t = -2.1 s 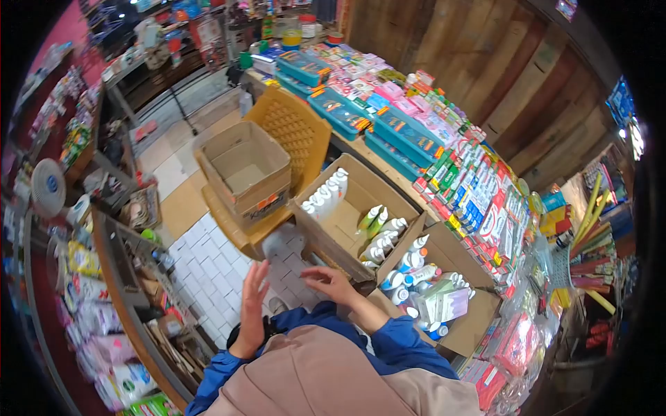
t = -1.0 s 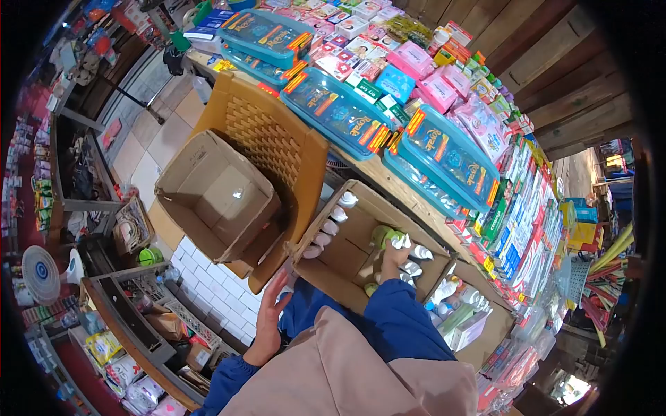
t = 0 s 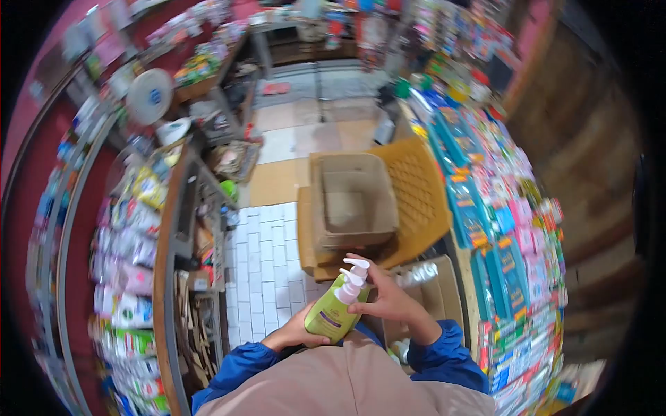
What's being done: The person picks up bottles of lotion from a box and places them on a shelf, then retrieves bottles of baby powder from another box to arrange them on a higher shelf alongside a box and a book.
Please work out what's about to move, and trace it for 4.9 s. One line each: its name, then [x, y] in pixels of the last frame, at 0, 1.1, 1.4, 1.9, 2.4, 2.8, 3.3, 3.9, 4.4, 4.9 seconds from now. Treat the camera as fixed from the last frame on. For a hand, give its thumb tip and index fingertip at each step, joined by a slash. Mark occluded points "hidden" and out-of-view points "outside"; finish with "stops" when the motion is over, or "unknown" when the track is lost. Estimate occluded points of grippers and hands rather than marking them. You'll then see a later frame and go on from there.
green pump lotion bottle: [333, 313] outside hidden hidden hidden hidden hidden hidden hidden hidden
left hand: [331, 341]/[332, 301] outside outside unknown

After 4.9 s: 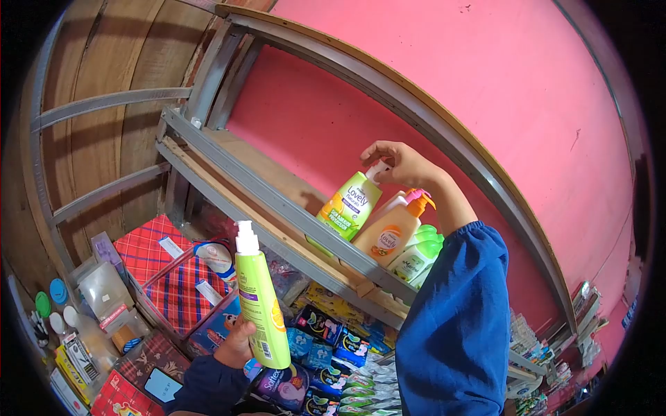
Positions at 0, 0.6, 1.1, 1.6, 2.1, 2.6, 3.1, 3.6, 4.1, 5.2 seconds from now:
green pump lotion bottle: [261, 305] [266, 302] [310, 284] [309, 273] [312, 274] [353, 133] [361, 175] [360, 179] [368, 177] hidden
left hand: [247, 325]/[269, 302] [255, 324]/[274, 301] [313, 309]/[306, 271] [260, 289]/[297, 266] [258, 272]/[310, 273] [259, 295]/[282, 277] [268, 298]/[293, 291] [263, 302]/[289, 294] [271, 304]/[297, 298] outside
right hand: [376, 179]/[367, 163] [374, 182]/[367, 163] [324, 250]/[306, 195] [364, 217]/[347, 144] [375, 240]/[355, 205] [381, 116]/[387, 104] [376, 154]/[377, 155] [377, 171]/[370, 170] [373, 166]/[372, 166] unknown

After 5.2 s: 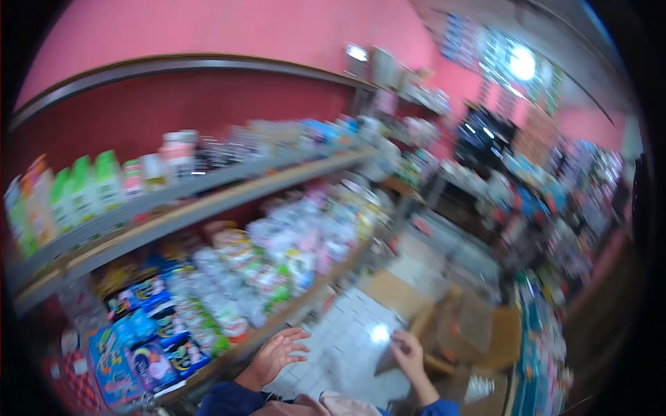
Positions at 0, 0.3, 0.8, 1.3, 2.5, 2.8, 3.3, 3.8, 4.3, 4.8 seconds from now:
white pump lotion bottle with brown label: hidden hidden [474, 376] [474, 376] [491, 380] [517, 360] [487, 348] [473, 346] [421, 352] [303, 363]
white pump lotion bottle with orange label: hidden hidden [471, 383] [471, 383] [471, 383] [471, 383] [470, 384] [462, 391] [503, 344] [336, 332]
left hand: [283, 335]/[302, 331] [429, 351]/[434, 354] [468, 321]/[470, 330] [490, 325]/[487, 336] [500, 357]/[497, 358] [501, 368]/[502, 365] [484, 354]/[476, 352] [470, 352]/[458, 354] [413, 358]/[411, 354] [287, 366]/[300, 357]
right hand: [391, 345]/[394, 337] [459, 375]/[461, 370] [457, 364]/[458, 361] [476, 384]/[479, 386] [480, 385]/[486, 382] [515, 362]/[521, 358] [470, 381]/[475, 381] [462, 390]/[468, 386] [513, 337]/[524, 329] [343, 314]/[341, 296]

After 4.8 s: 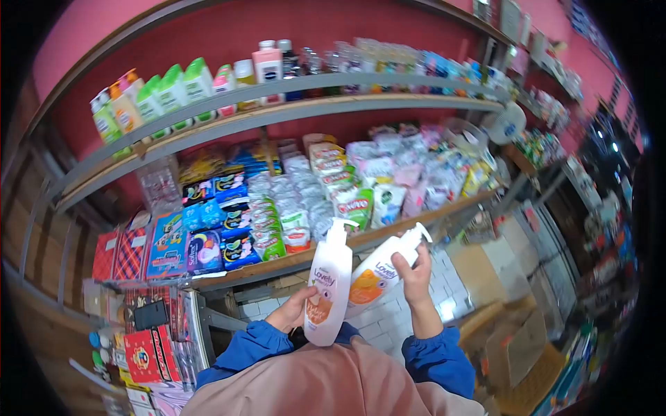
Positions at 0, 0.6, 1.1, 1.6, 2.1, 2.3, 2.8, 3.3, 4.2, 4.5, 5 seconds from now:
white pump lotion bottle with brown label: [328, 291] [246, 249] [105, 222] [94, 230] [98, 230] [98, 227] [103, 223] [99, 203] [64, 146] [78, 149] [82, 148]
white pump lotion bottle with orange label: [379, 274] [257, 195] [85, 129] [72, 132] [91, 140] [92, 139] stops
left hand: [312, 287]/[333, 286] [224, 261]/[247, 241] [89, 228]/[105, 196] [80, 238]/[91, 211] [82, 236]/[95, 211] [81, 233]/[95, 208] [85, 226]/[99, 203] [86, 212]/[94, 202] [71, 240]/[65, 237] [75, 241]/[66, 234] [76, 240]/[68, 233]
right hand: [393, 256]/[401, 235] [250, 162]/[239, 139] [82, 97]/[81, 73] [64, 118]/[66, 105] [82, 126]/[81, 111] [83, 124]/[83, 109] [83, 124]/[83, 109] [49, 156]/[47, 143] [54, 135]/[54, 123] [67, 139]/[65, 128] [70, 137]/[69, 127]

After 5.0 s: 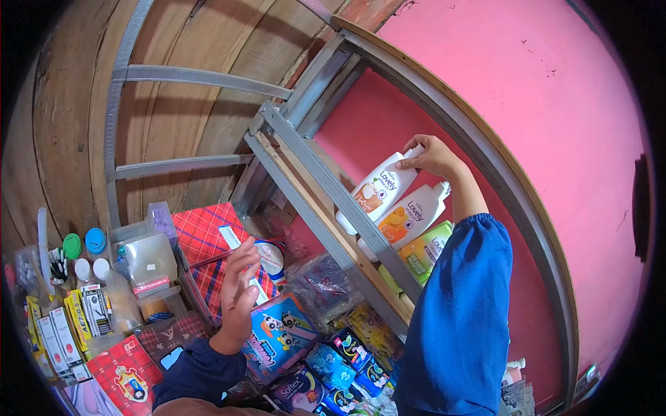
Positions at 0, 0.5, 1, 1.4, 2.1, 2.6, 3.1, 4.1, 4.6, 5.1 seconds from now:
left hand: [256, 290]/[255, 255] [265, 293]/[271, 264] [342, 376]/[354, 358] outside unknown
right hand: [398, 168]/[406, 154] [405, 152]/[416, 129] [402, 403]/[409, 394] unknown

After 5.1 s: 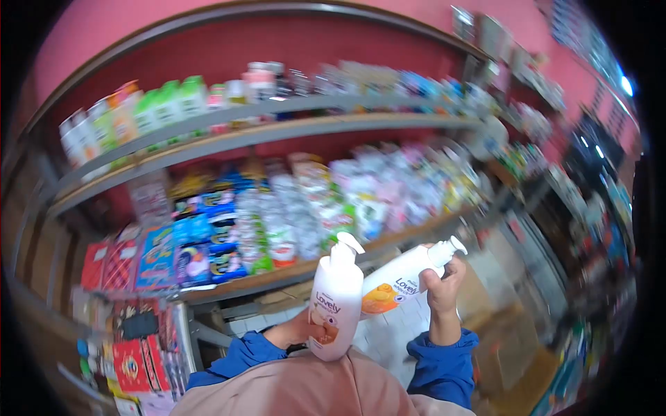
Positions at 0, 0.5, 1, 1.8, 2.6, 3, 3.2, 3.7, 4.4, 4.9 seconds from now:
white pump lotion bottle with brown label: [335, 305] [206, 242] [73, 218] [65, 234] [73, 239] [77, 238] [74, 234] [44, 183] [52, 134] [69, 127]
white pump lotion bottle with orange label: [395, 283] [200, 179] [73, 98] [79, 105] [94, 108] [92, 112] hidden hidden hidden hidden
left hand: [325, 334]/[340, 319] [209, 268]/[219, 247] [75, 229]/[76, 200] [65, 241]/[64, 223] [71, 247]/[74, 230] [77, 244]/[81, 228] [75, 240]/[78, 225] [59, 191]/[52, 186] [52, 157]/[40, 156] [68, 143]/[58, 143]
right hand: [422, 272]/[425, 250] [209, 159]/[199, 125] [88, 70]/[90, 39] [75, 98]/[76, 85] [91, 111]/[88, 107] [88, 114]/[87, 112] [87, 113]/[87, 108] [31, 177]/[25, 174] [47, 123]/[47, 111] [62, 120]/[66, 110]

